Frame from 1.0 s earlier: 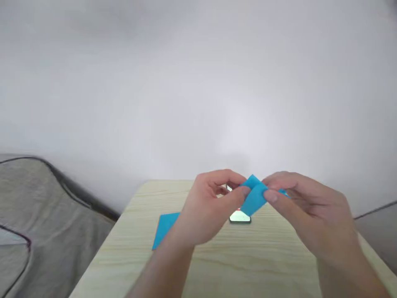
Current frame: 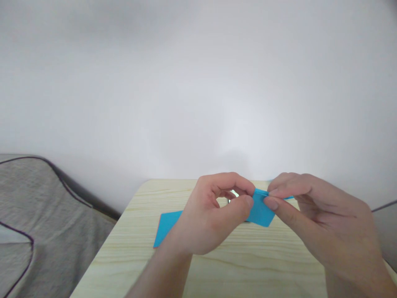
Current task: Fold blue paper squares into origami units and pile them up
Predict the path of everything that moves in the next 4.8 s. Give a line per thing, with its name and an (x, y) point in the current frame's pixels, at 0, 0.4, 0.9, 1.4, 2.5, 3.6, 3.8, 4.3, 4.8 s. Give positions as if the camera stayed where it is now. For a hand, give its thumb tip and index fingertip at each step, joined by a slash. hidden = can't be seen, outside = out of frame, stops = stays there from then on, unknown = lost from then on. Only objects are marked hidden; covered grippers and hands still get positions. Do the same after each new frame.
folded blue origami paper: (261, 207) (263, 211) (260, 208) (259, 205) (258, 200) (252, 187) (252, 183) (253, 184) (279, 215)
left hand: (257, 198)/(260, 199) (265, 200)/(264, 205) (258, 198)/(259, 208) (256, 198)/(256, 205) (256, 188)/(252, 195) (248, 181)/(244, 176) (247, 185)/(249, 170) (246, 186)/(250, 187) (272, 231)/(284, 234)
right hand: (270, 203)/(274, 200) (268, 206)/(275, 201) (267, 203)/(271, 191) (267, 201)/(264, 197) (268, 197)/(265, 204) (262, 201)/(260, 213) (260, 197)/(266, 213) (264, 197)/(261, 201) (289, 219)/(281, 199)

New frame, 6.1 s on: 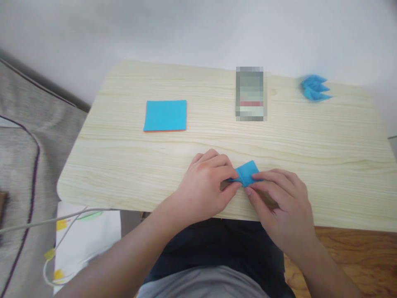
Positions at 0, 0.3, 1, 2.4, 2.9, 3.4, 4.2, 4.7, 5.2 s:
folded blue origami paper: (246, 174) (246, 173) (245, 172) (244, 173) (244, 174) (243, 175) (244, 179) (240, 191) (242, 198)
left hand: (239, 184)/(238, 184) (237, 176)/(236, 178) (236, 174)/(233, 177) (225, 176)/(236, 173) (222, 184)/(234, 180) (219, 197)/(236, 184) (222, 199)/(236, 185) (232, 195)/(234, 184) (237, 204)/(238, 190)
right hand: (252, 191)/(251, 189) (250, 188)/(250, 187) (248, 186)/(250, 187) (251, 192)/(244, 182) (240, 204)/(239, 183) (236, 211)/(238, 186) (242, 218)/(242, 195) (254, 221)/(242, 208) (258, 222)/(250, 218)

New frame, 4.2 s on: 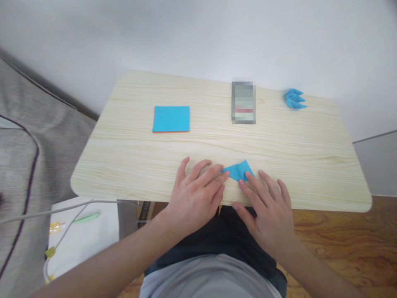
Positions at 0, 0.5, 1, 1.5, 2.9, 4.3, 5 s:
folded blue origami paper: (239, 171) (236, 181) (238, 187) (235, 185) (235, 183) (236, 182) (237, 191)
left hand: (222, 188)/(233, 176) (230, 184)/(231, 176) (234, 191)/(235, 180) (227, 197)/(236, 198) (232, 193)/(237, 186) (232, 192)/(240, 186) (226, 196)/(238, 196)
right hand: (238, 205)/(238, 185) (248, 206)/(238, 195) (251, 207)/(245, 202) (244, 195)/(243, 194) (242, 187)/(243, 186) (241, 191)/(242, 185) (245, 207)/(242, 195)

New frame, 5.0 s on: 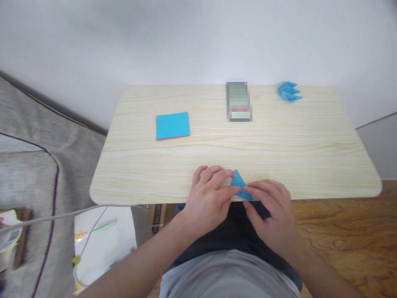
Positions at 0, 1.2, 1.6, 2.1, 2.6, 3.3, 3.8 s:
folded blue origami paper: (240, 186) (228, 195) (228, 195) (228, 192) (229, 189) (235, 188) (235, 187)
left hand: (230, 192)/(242, 191) (223, 203)/(226, 199) (223, 201)/(226, 199) (221, 199)/(226, 199) (225, 195)/(230, 194) (227, 196)/(234, 189) (229, 194)/(234, 187)
right hand: (250, 201)/(245, 189) (238, 204)/(233, 200) (239, 204)/(232, 199) (239, 202)/(233, 199) (240, 198)/(236, 194) (241, 197)/(239, 185) (242, 196)/(240, 184)

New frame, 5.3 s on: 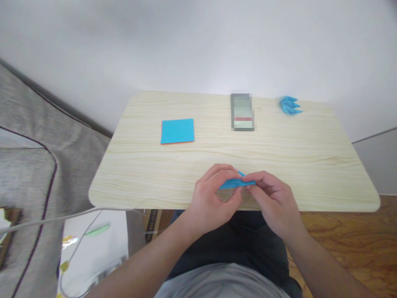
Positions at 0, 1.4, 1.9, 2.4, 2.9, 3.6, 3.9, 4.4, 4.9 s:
folded blue origami paper: (238, 182) (234, 166) stops
left hand: (239, 188)/(245, 178) (229, 170)/(230, 171) (227, 170)/(227, 171) (227, 170)/(225, 171) (227, 169)/(224, 170) (221, 167)/(230, 168) (221, 168)/(232, 168) (220, 168)/(231, 169) (221, 167)/(235, 157)
right hand: (247, 183)/(243, 178) (242, 172)/(240, 169) (244, 170)/(246, 170) (249, 170)/(250, 170) (238, 169)/(240, 169) (248, 167)/(243, 166) (251, 167)/(243, 167) (241, 167)/(244, 166) (237, 167)/(243, 162)

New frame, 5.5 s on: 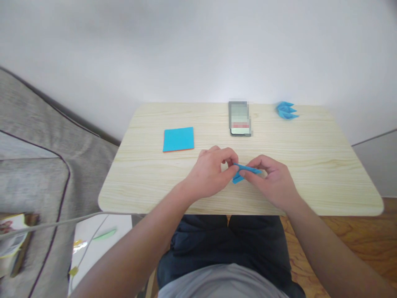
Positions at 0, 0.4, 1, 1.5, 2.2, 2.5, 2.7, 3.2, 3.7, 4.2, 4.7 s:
folded blue origami paper: (246, 171) (248, 164) (239, 170) (238, 173) stops
left hand: (235, 167)/(237, 168) (240, 166)/(237, 166) (235, 175)/(237, 171) (231, 177)/(234, 178) (230, 181)/(230, 181) (229, 179)/(228, 180) (229, 179)/(228, 180) (229, 177)/(227, 178) (230, 176)/(227, 178) (229, 177)/(227, 178) (223, 177)/(224, 177)
right hand: (243, 171)/(247, 171) (246, 173)/(245, 170) (249, 173)/(242, 173) (246, 183)/(241, 179) (254, 185)/(250, 183) (250, 183)/(247, 180) (246, 180)/(245, 179) (248, 177)/(249, 179) (247, 174)/(251, 178) stops

